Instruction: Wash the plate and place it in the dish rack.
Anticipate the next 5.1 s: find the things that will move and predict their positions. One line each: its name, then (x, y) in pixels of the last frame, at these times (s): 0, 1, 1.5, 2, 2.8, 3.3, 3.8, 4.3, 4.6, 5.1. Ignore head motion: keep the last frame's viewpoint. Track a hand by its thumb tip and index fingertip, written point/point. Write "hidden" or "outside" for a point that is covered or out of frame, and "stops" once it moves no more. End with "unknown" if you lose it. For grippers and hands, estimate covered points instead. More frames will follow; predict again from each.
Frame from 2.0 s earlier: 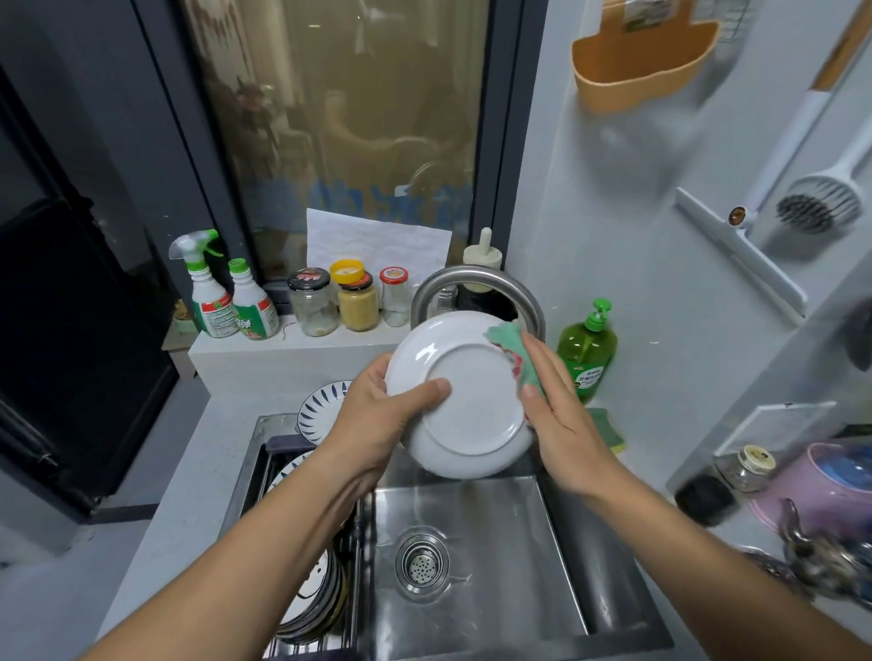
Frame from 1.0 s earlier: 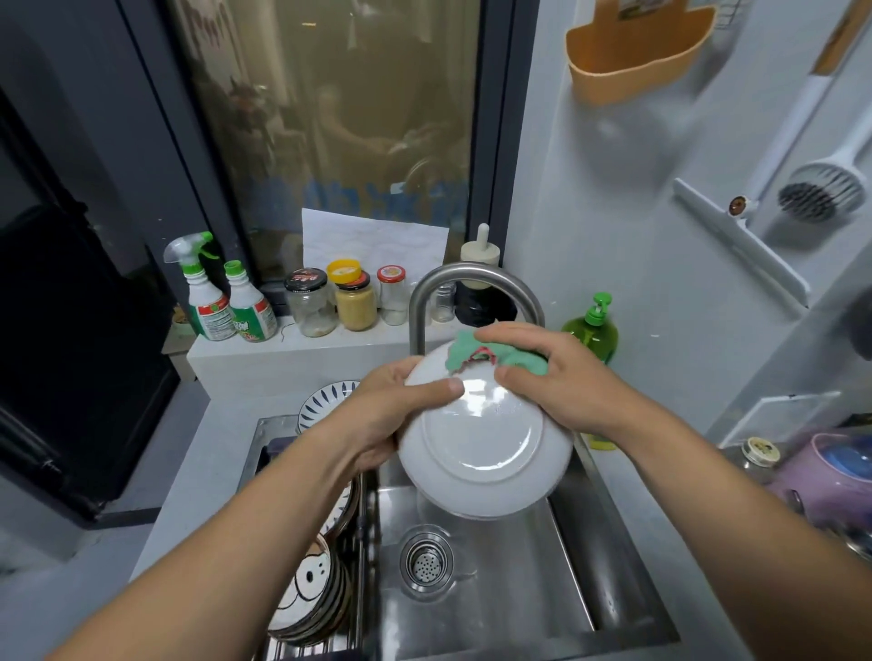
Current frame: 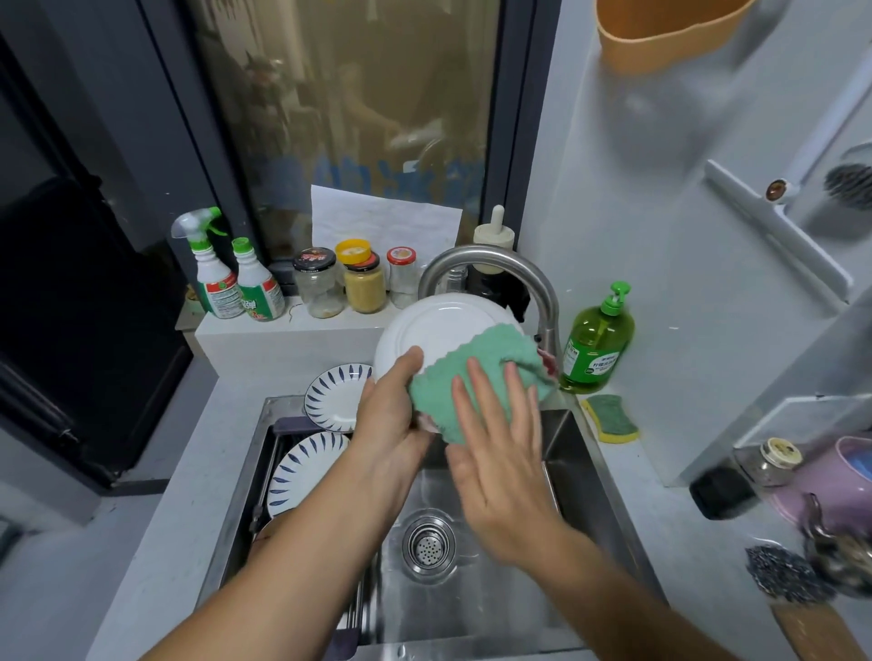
white plate with blue petal rim: (450, 357) (443, 388) (339, 417) (326, 379) (330, 383) (332, 384) (327, 382) stops
white plate with blue petal rim: (305, 472) (305, 472) (305, 472) (305, 472) (305, 472) (305, 472) (305, 472) (305, 472) (305, 472) (245, 426)
green and pink dishcloth: (480, 380) (477, 365) (398, 396) (376, 365) (379, 363) (382, 363) (382, 360) (379, 349) (371, 398) (378, 450)
left hand: (429, 350)/(425, 358) (383, 347)/(401, 362) (298, 386)/(313, 398) (303, 362)/(310, 371) (315, 372)/(312, 380) (315, 377)/(315, 386) (313, 376)/(313, 398) (309, 373)/(314, 394) (285, 408)/(292, 418) (293, 431)/(303, 451)
right hand: (456, 436)/(459, 373) (491, 358)/(477, 359) (389, 394)/(384, 411) (369, 363)/(364, 363) (379, 367)/(371, 369) (384, 367)/(375, 364) (388, 358)/(376, 359) (394, 345)/(378, 347) (391, 373)/(377, 383) (365, 414)/(380, 437)

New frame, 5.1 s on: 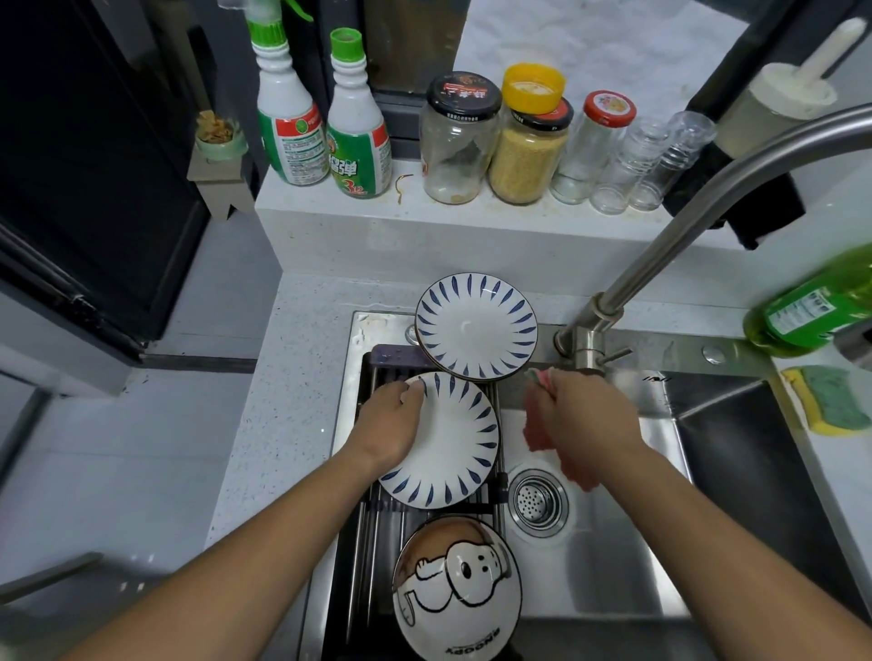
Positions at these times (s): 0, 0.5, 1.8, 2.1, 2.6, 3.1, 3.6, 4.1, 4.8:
white plate with blue petal rim: (437, 440) (435, 440) (439, 445) (439, 445) (455, 446) (486, 434) (577, 391) (731, 418) outside
green and pink dishcloth: (552, 429) (507, 446) (514, 454) (516, 455) (541, 460) (588, 456) (743, 466) outside outside
left hand: (416, 378)/(423, 404) (417, 357)/(410, 374) (411, 351)/(423, 382) (411, 350)/(421, 379) (426, 343)/(436, 378) (450, 320)/(458, 366) (526, 348)/(568, 367) (844, 419)/(865, 461) outside
right hand: (533, 374)/(548, 406) (481, 419)/(497, 428) (504, 421)/(513, 429) (503, 424)/(510, 425) (527, 433)/(536, 439) (568, 423)/(580, 434) (727, 409)/(732, 435) outside outside

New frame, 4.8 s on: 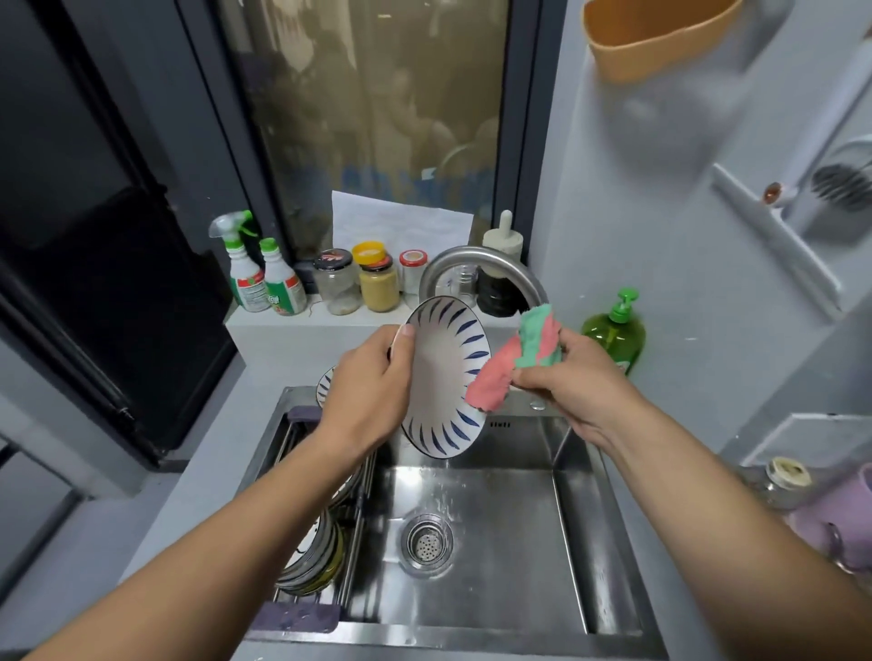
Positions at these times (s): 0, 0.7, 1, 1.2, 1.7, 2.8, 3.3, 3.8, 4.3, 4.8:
white plate with blue petal rim: (443, 377) (450, 404) (445, 396) (436, 371) (422, 374) (460, 385) (428, 366) (428, 388) (453, 404) (438, 419)
green and pink dishcloth: (518, 356) (463, 366) (439, 348) (391, 375) (445, 351) (418, 362) (440, 391) (439, 377) (508, 335) (424, 346)
left hand: (406, 321)/(401, 368) (383, 353)/(417, 372) (377, 351)/(414, 359) (354, 337)/(396, 359) (349, 329)/(385, 347) (377, 336)/(419, 352) (355, 342)/(387, 349) (379, 369)/(412, 377) (430, 396)/(427, 376) (438, 401)/(431, 376)
right hand: (510, 382)/(514, 347) (461, 389)/(451, 350) (407, 390)/(410, 348) (365, 435)/(363, 380) (417, 402)/(436, 345) (387, 414)/(395, 370) (415, 438)/(423, 405) (422, 404)/(426, 363) (476, 356)/(479, 323) (417, 385)/(410, 334)

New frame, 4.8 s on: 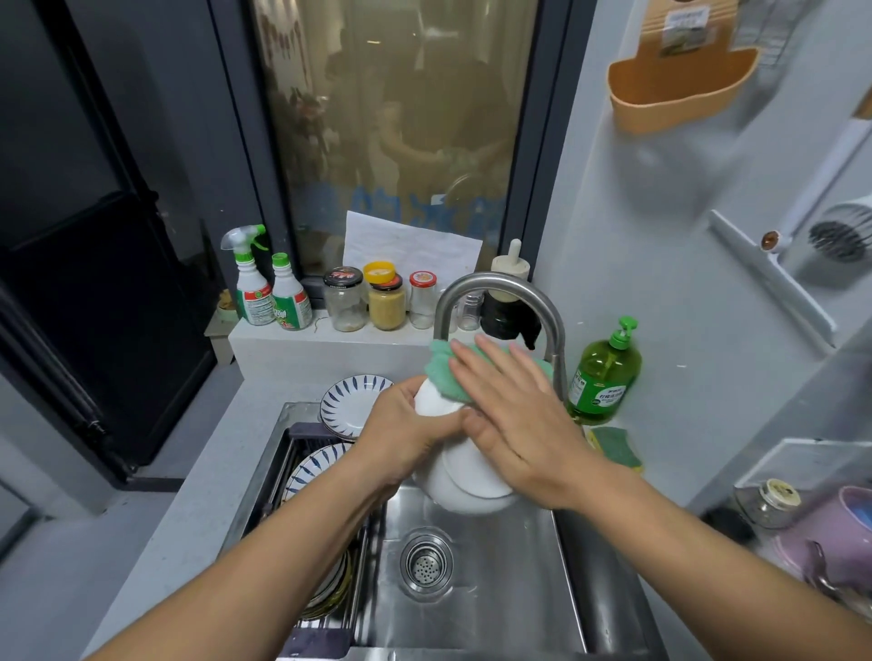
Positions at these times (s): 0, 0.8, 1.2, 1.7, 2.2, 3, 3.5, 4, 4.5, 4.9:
white plate with blue petal rim: (477, 439) (476, 413) (459, 372) (459, 358) (471, 365) (474, 402) (459, 361) (473, 377) (480, 407) (394, 429)
green and pink dishcloth: (470, 368) (500, 347) (528, 381) (530, 377) (541, 364) (519, 365) (483, 376) (519, 353) (540, 397) (445, 414)
left hand: (480, 422)/(468, 397) (464, 401)/(454, 375) (435, 361)/(429, 346) (432, 350)/(426, 336) (456, 371)/(450, 354) (453, 387)/(451, 373) (442, 357)/(462, 356) (454, 383)/(454, 366) (464, 397)/(448, 356) (346, 383)/(367, 398)
right hand: (466, 406)/(453, 356) (507, 348)/(500, 341) (517, 377)/(529, 334) (513, 389)/(529, 337) (513, 369)/(533, 332) (504, 408)/(501, 358) (458, 440)/(459, 377) (517, 369)/(533, 325) (535, 373)/(517, 379) (442, 403)/(427, 413)

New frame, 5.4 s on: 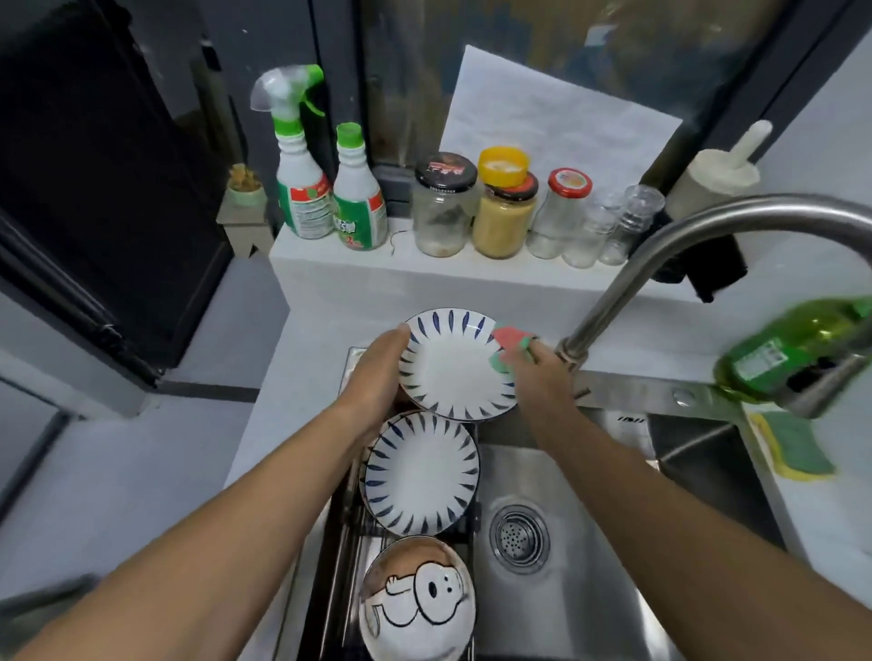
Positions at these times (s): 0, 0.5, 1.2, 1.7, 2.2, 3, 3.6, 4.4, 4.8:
white plate with blue petal rim: (420, 473) (420, 473) (420, 473) (420, 473) (421, 466) (433, 470) (475, 478) (676, 527) outside
green and pink dishcloth: (511, 346) (508, 338) (512, 335) (522, 334) (499, 452) (500, 446) (543, 443) (761, 523) outside
left hand: (406, 332)/(439, 344) (418, 328)/(428, 344) (414, 328)/(420, 337) (416, 329)/(417, 337) (402, 396)/(397, 406) (408, 385)/(409, 407) (437, 389)/(452, 426) (558, 417)/(590, 455) (816, 400)/(809, 493)
right hand: (506, 345)/(497, 351) (515, 347)/(506, 341) (523, 346)/(516, 330) (540, 340)/(524, 325) (511, 435)/(498, 433) (485, 439)/(481, 435) (533, 443)/(524, 435) (759, 459)/(745, 511) outside

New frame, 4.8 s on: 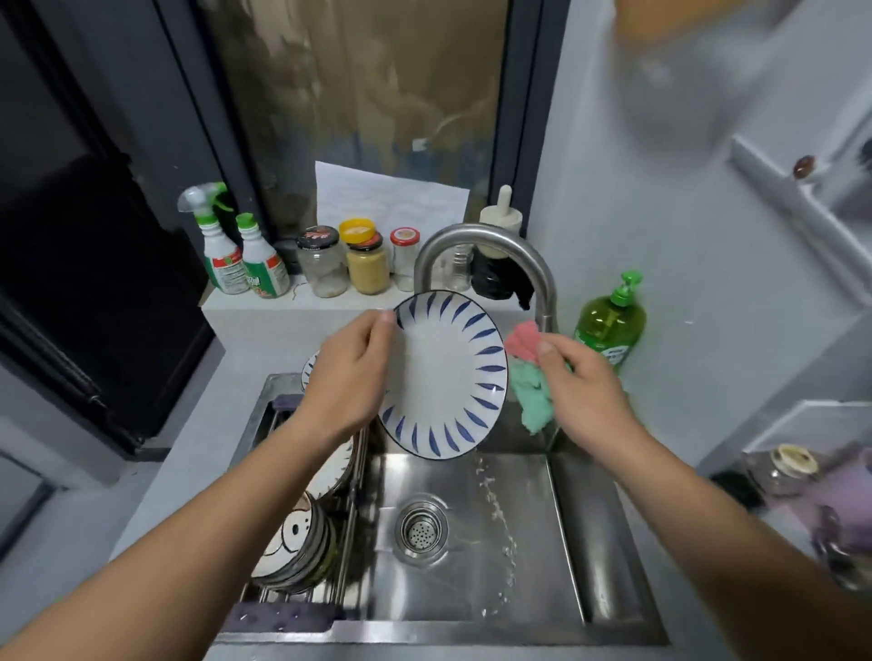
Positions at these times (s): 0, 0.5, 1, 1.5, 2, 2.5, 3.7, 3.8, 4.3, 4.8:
white plate with blue petal rim: (440, 375) (464, 356) (420, 356) (423, 382) (380, 340) (422, 365) (414, 359) (423, 358) (432, 366) (420, 369)
green and pink dishcloth: (530, 376) (503, 314) (393, 358) (408, 307) (427, 349) (411, 301) (480, 358) (495, 341) (502, 271) (458, 283)
left hand: (388, 309)/(384, 353) (403, 279)/(404, 326) (339, 306)/(358, 343) (344, 324)/(374, 353) (308, 297)/(338, 322) (345, 303)/(373, 340) (384, 342)/(414, 360) (384, 325)/(415, 363) (416, 362)/(407, 326) (411, 361)/(404, 320)
right hand: (536, 338)/(513, 347) (505, 322)/(485, 311) (388, 451)/(373, 390) (398, 372)/(385, 312) (444, 406)/(419, 371) (395, 373)/(385, 307) (442, 366)/(438, 334) (450, 352)/(447, 320) (509, 293)/(507, 245) (482, 310)/(462, 271)

